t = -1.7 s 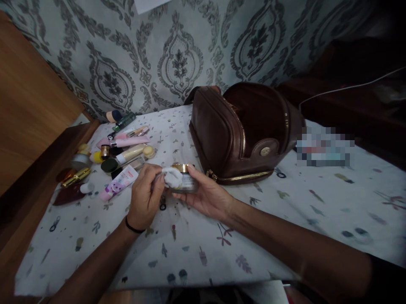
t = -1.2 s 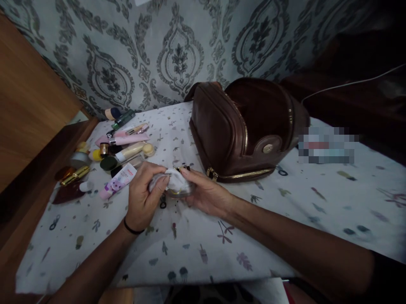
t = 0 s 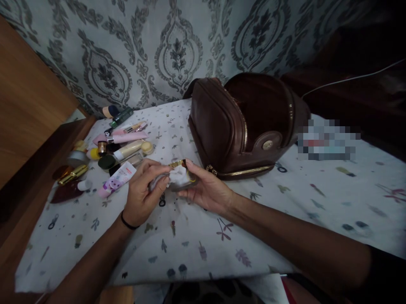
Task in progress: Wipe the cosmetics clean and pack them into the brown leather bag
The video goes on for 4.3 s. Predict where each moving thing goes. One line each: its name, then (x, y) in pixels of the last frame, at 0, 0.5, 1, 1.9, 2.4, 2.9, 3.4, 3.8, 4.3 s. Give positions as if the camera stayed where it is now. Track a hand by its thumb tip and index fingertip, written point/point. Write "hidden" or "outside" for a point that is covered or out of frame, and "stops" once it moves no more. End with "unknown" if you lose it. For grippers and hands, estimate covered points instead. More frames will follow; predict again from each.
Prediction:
white wet wipe: (178, 176) (178, 177) (177, 176) (178, 181) (169, 171) (171, 173) (177, 179) (173, 175) (168, 171)
left hand: (168, 176)/(173, 171) (167, 176)/(172, 173) (167, 176)/(170, 173) (170, 179)/(173, 177) (162, 171)/(164, 170) (162, 171)/(163, 170) (168, 178)/(171, 177) (164, 173)/(165, 172) (161, 170)/(161, 169)

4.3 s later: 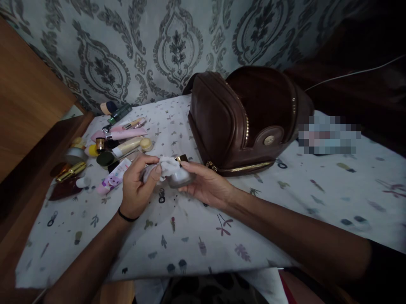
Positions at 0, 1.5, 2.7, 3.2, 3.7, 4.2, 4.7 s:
white wet wipe: (167, 167) (178, 182) (159, 173) (170, 175) (176, 176) (175, 173) (173, 173)
frosted jar with gold lid: (180, 171) (184, 158) (176, 174) (182, 172) (183, 165) (183, 161) (180, 163)
left hand: (160, 166)/(161, 165) (179, 181)/(179, 181) (154, 163)/(157, 166) (164, 173)/(167, 169) (172, 179)/(175, 176) (172, 177)/(170, 178) (167, 175)/(165, 177)
right hand: (178, 162)/(174, 163) (195, 148)/(168, 154) (182, 173)/(169, 159) (179, 165)/(172, 165) (188, 146)/(173, 159) (192, 144)/(180, 153) (181, 160)/(177, 160)

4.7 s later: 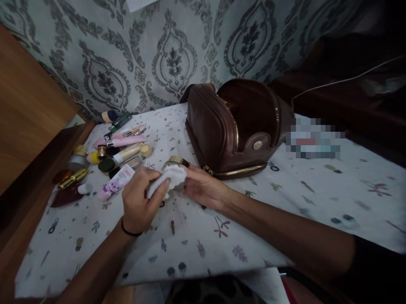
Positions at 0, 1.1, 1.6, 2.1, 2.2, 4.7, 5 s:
white wet wipe: (171, 177) hidden (153, 194) stops
frosted jar with gold lid: (178, 167) (175, 180) (186, 164) (281, 63) (273, 77) hidden hidden
left hand: (166, 179)/(164, 181) (169, 181)/(173, 161) (180, 169)/(180, 145) (300, 60)/(266, 48) (286, 82)/(262, 71) (244, 104)/(239, 99) (249, 63)/(247, 69)
right hand: (178, 165)/(175, 165) (179, 172)/(173, 164) (191, 145)/(175, 163) (178, 158)/(169, 173) (178, 157)/(170, 173) (179, 159)/(172, 173) (177, 162)/(170, 173)

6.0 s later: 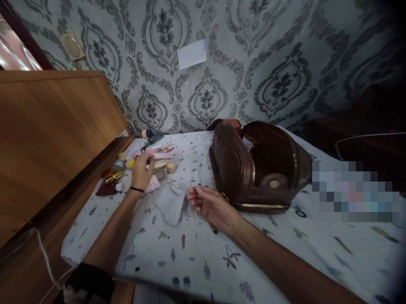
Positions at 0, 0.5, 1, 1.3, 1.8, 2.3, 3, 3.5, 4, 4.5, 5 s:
white wet wipe: (170, 203) (170, 203) (170, 203) (170, 203) (170, 203) (175, 178) (190, 186) (180, 182) (192, 187) stops
frosted jar with gold lid: (119, 165) (123, 159) (127, 154) (178, 170) (199, 184) (197, 190) (192, 205) (193, 195) (195, 196) (199, 193) (201, 190)
left hand: (151, 161)/(154, 159) (126, 160)/(120, 158) (130, 150)/(126, 146) (176, 164)/(176, 155) (181, 192)/(183, 172) (176, 181)/(173, 181) (190, 187)/(186, 194) (183, 188)/(189, 180) (198, 203)/(199, 178) (194, 196)/(197, 188) (188, 188)/(199, 179)
right hand: (195, 189)/(190, 191) (195, 186)/(191, 190) (194, 187)/(189, 190) (198, 183)/(188, 186) (196, 188)/(194, 180) (187, 199)/(191, 183) (182, 214)/(189, 194) (184, 206)/(194, 186) (191, 205)/(192, 188) (190, 203)/(191, 188) (190, 198)/(193, 185)

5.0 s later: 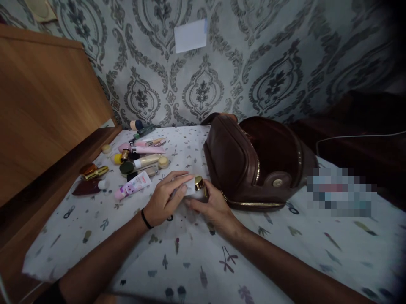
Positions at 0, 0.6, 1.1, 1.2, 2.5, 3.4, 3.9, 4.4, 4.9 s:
white wet wipe: (188, 187) (187, 191) (167, 210) (166, 211) (169, 198) (171, 200) (176, 196) (168, 194) (173, 196)
frosted jar with gold lid: (199, 188) (196, 202) (186, 206) (185, 206) (187, 206) (185, 202) (190, 196) (187, 199) (189, 196)
left hand: (185, 186)/(197, 176) (194, 198)/(196, 181) (180, 186)/(186, 178) (180, 184)/(186, 177) (183, 181)/(181, 192) (182, 176)/(181, 187) (194, 203)/(184, 185) (178, 180)/(179, 187) (177, 181)/(180, 170)
right hand: (187, 198)/(189, 182) (188, 206)/(187, 184) (187, 213)/(180, 190) (186, 213)/(179, 190) (178, 223)/(176, 195) (178, 218)/(182, 185) (182, 212)/(186, 192) (188, 205)/(185, 190) (193, 188)/(180, 185)

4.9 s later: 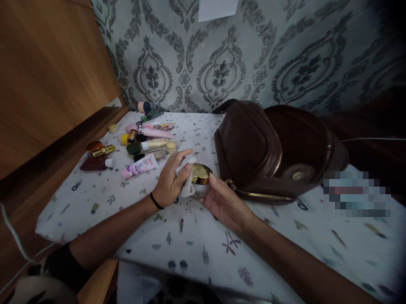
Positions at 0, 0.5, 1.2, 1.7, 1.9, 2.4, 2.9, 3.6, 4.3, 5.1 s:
white wet wipe: (186, 177) (191, 170) (182, 164) (185, 168) (184, 168) (191, 175) (190, 176) (192, 180) stops
frosted jar with gold lid: (200, 180) (203, 174) (193, 180) (203, 170) (202, 169) (205, 169) (204, 174) (206, 179) (205, 184) (205, 179)
left hand: (190, 163)/(192, 154) (200, 172)/(197, 156) (182, 156)/(186, 170) (173, 151)/(197, 151) (173, 146)/(196, 151) (198, 168)/(201, 149) (204, 172)/(197, 154) (209, 186)/(203, 163) (199, 168)/(194, 175) (209, 186)/(201, 166)
right hand: (206, 173)/(191, 169) (212, 170)/(202, 168) (205, 178)/(198, 171) (218, 168)/(207, 165) (216, 169)/(208, 167) (215, 171)/(210, 171) (210, 170)/(202, 172) (208, 174)/(200, 174) (209, 172)/(195, 175) (208, 172)/(196, 173)

